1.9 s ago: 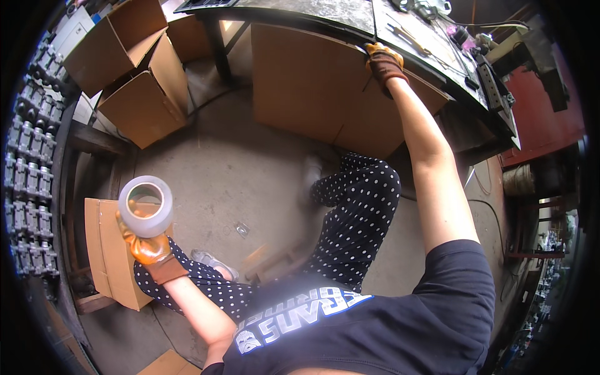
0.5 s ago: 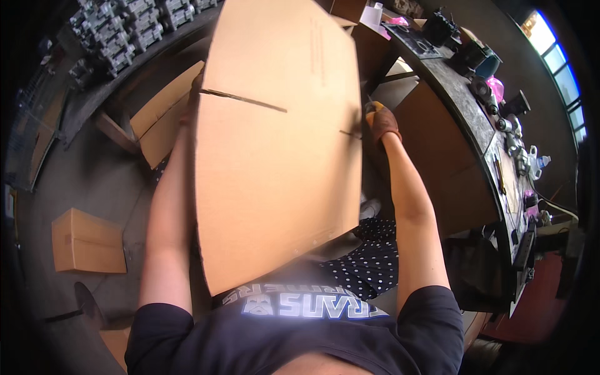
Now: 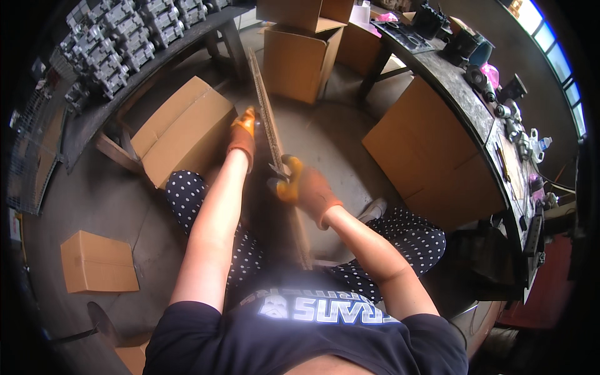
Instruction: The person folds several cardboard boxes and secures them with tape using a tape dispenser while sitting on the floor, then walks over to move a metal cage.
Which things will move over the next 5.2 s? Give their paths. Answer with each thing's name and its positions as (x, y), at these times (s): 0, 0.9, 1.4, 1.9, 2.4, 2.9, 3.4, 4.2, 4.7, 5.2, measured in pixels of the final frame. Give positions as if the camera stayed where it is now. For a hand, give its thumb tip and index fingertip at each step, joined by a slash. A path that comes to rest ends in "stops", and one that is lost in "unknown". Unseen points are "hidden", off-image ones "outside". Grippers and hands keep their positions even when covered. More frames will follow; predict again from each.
clear packing tape roll: (272, 137) (269, 112) (268, 100) (220, 92) (264, 128) (230, 167) (241, 163) (245, 117) (261, 119) (261, 131)
brown cardboard box: (279, 159) (309, 155) (304, 158) (335, 137) (330, 153) (313, 151) (322, 152) (316, 139) (304, 145) (298, 156)
small metal cutting blade: (277, 172) hidden hidden (408, 118) (378, 113) (347, 108) hidden hidden hidden hidden
left hand: (253, 123)/(249, 115) (258, 94)/(262, 96) (272, 66)/(275, 78) (253, 96)/(253, 88) (293, 146)/(294, 137) (224, 150)/(233, 139) (264, 133)/(254, 138) (274, 108)/(272, 107) (287, 127)/(283, 128) (286, 140)/(284, 137)
right hand: (274, 184)/(288, 159) (333, 172)/(328, 163) (340, 169)/(335, 170) (403, 128)/(403, 133) (348, 136)/(351, 135) (357, 117)/(359, 100) (394, 138)/(398, 137) (360, 109)/(357, 106) (318, 146)/(322, 136) (339, 157)/(340, 142)

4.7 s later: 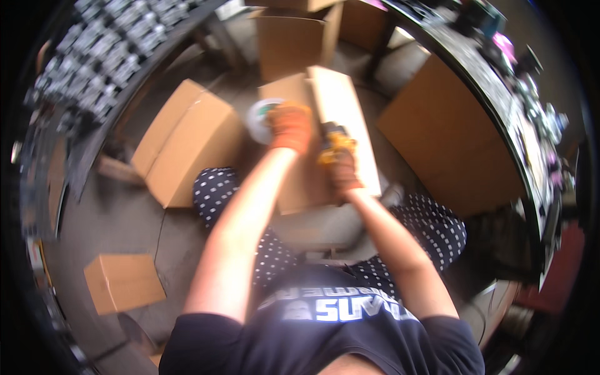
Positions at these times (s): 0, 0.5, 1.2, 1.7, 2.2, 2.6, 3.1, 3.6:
clear packing tape roll: (266, 120) (268, 134) (267, 139) (276, 137) (283, 120) (319, 138) (320, 121) (313, 110)
brown cardboard box: (317, 141) (311, 153) (310, 161) (320, 159) (316, 170) (318, 161) stops
small metal cutting blade: hidden hidden (306, 125) (299, 81) (297, 83) (356, 95) (347, 105) (334, 104)
left hand: (295, 127)/(291, 128) (295, 142)/(294, 138) (289, 154)/(289, 151) (299, 154)/(295, 153) (287, 109)/(290, 110) (299, 108)/(308, 114) (308, 98)/(306, 106) (297, 73)/(303, 73)
right hand: (332, 146)/(334, 134) (355, 156)/(355, 138) (322, 126)/(321, 112) (307, 88)/(304, 78) (305, 93)/(304, 85) (349, 105)/(340, 101) (331, 119)/(326, 113) (323, 106)/(317, 97)

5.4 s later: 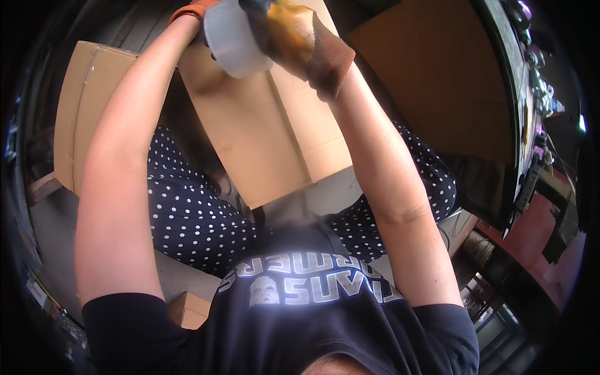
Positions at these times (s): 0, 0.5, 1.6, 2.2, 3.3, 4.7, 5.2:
clear packing tape roll: (238, 37) (317, 205) (317, 210) hidden (278, 142) (277, 141) (265, 157)
brown cardboard box: (277, 108) (275, 92) (276, 103) (277, 91) (257, 56) (263, 48) (263, 48)
small metal cutting blade: hidden (356, 169) (336, 203) hidden hidden hidden hidden
left hand: (243, 4)/outside outside outside (276, 22)/outside (291, 159)/(275, 140) (267, 126)/(273, 118) (261, 138)/(262, 133)
right hand: (248, 14)/outside (333, 178)/(315, 164) (325, 206)/(319, 194) (311, 185)/(309, 177) (252, 102)/(248, 83) (295, 141)/(301, 136) (289, 147)/(282, 139)

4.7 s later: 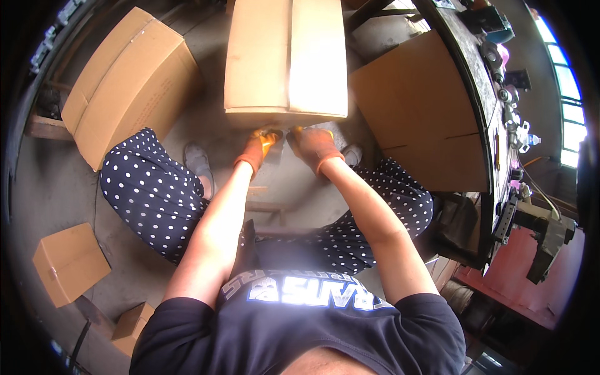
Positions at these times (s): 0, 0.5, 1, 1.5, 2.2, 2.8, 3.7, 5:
clear packing tape roll: (275, 148) (260, 163) hidden hidden (58, 188) (194, 55) (285, 121) (255, 60)
brown cardboard box: (286, 61) (286, 61) (293, 54) (283, 83) (34, 229) (88, 206) stops
brown cardboard box: (419, 114) (419, 114) (419, 114) (419, 114) (419, 114) (419, 114) (452, 119) (338, 65)
small metal cutting blade: hidden hidden (355, 99) hidden hidden (449, 118) hidden hidden
left hand: (270, 132)/(275, 127) (260, 145)/(263, 141) (211, 96)/(214, 91) (229, 107)/(235, 92) (74, 181)/(57, 169) (147, 67)/(155, 43) (249, 101)/(259, 94) (256, 40)/(267, 31)
right hand: (294, 137)/(299, 137) (290, 137)/(284, 133) (352, 107)/(348, 104) outside (123, 195)/(108, 114) (458, 121)/(462, 120) (396, 56)/(397, 53) (379, 126)/(380, 115)

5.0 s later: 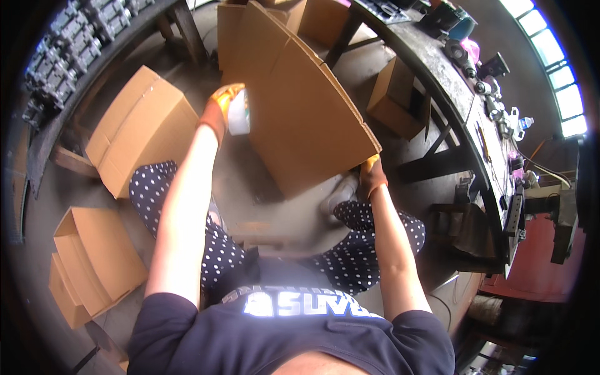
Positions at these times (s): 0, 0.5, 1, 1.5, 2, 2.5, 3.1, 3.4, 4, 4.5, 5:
clear packing tape roll: (239, 112) (217, 77) (181, 78) (175, 129) (231, 121) (282, 139) (289, 143) (221, 83) (178, 163) (211, 122) (228, 102)
brown cardboard box: (295, 103) (274, 105) (270, 115) (279, 139) (301, 148) (299, 143) (306, 156) (293, 138) (274, 138) (260, 146) (264, 146)
small metal cutting blade: hidden hidden hidden (337, 118) (310, 128) hidden hidden hidden hidden hidden hidden
left hand: (237, 94)/(245, 85) (210, 59)/(215, 44) (209, 56)/(198, 54) (217, 155)/(205, 147) (260, 170)/(245, 154) (297, 172)/(299, 161) (295, 186)/(292, 184) (227, 128)/(225, 126) (219, 206)/(216, 180) (242, 143)/(243, 139) (232, 84)/(236, 74)
right hand: (361, 154)/(361, 144) (300, 127)/(295, 118) (329, 125)/(332, 118) (336, 133)/(343, 131) (311, 138)/(309, 132) (365, 123)/(369, 124) (388, 106)/(387, 103) (373, 148)/(375, 148) (268, 44)/(262, 40) (266, 111)/(267, 111) (261, 128)/(262, 122)

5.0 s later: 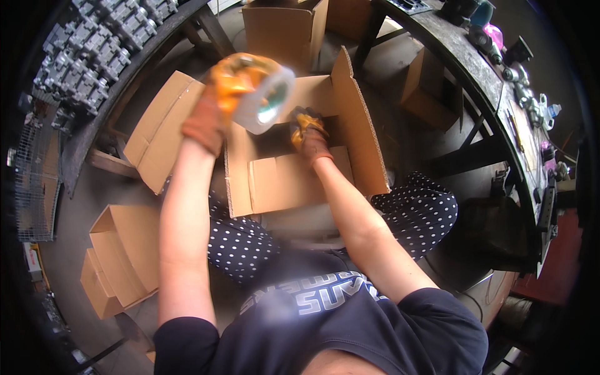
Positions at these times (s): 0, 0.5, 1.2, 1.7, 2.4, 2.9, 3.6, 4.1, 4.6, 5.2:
clear packing tape roll: (264, 99) (250, 93) (264, 124) (288, 125) (306, 134) (306, 124) (298, 105) (294, 97) (292, 96) (299, 97)
brown cardboard box: (302, 141) (322, 137) (308, 142) (314, 146) (310, 153) (306, 155) (306, 155) (306, 155) (301, 155) (309, 152)
small metal cutting blade: hidden hidden hidden (313, 150) hidden hidden (319, 98) (313, 81) (309, 81) (310, 73)
left hand: (266, 82)/(269, 73) (217, 78)/(228, 70) (250, 100)/(258, 98) (272, 97)/(281, 97) (290, 108)/(298, 111) (296, 100)/(297, 109) (277, 66)/(285, 67) (299, 95)/(302, 100) (287, 113)/(286, 113) (276, 96)/(274, 96)
right hand: (299, 124)/(299, 117) (302, 123)/(301, 116) (365, 139)/(367, 123) (323, 157)/(328, 135) (331, 159)/(330, 146) (322, 152)/(319, 137) (306, 110)/(301, 92) (302, 94)/(297, 79) (298, 86)/(296, 82) (303, 85)/(301, 81)

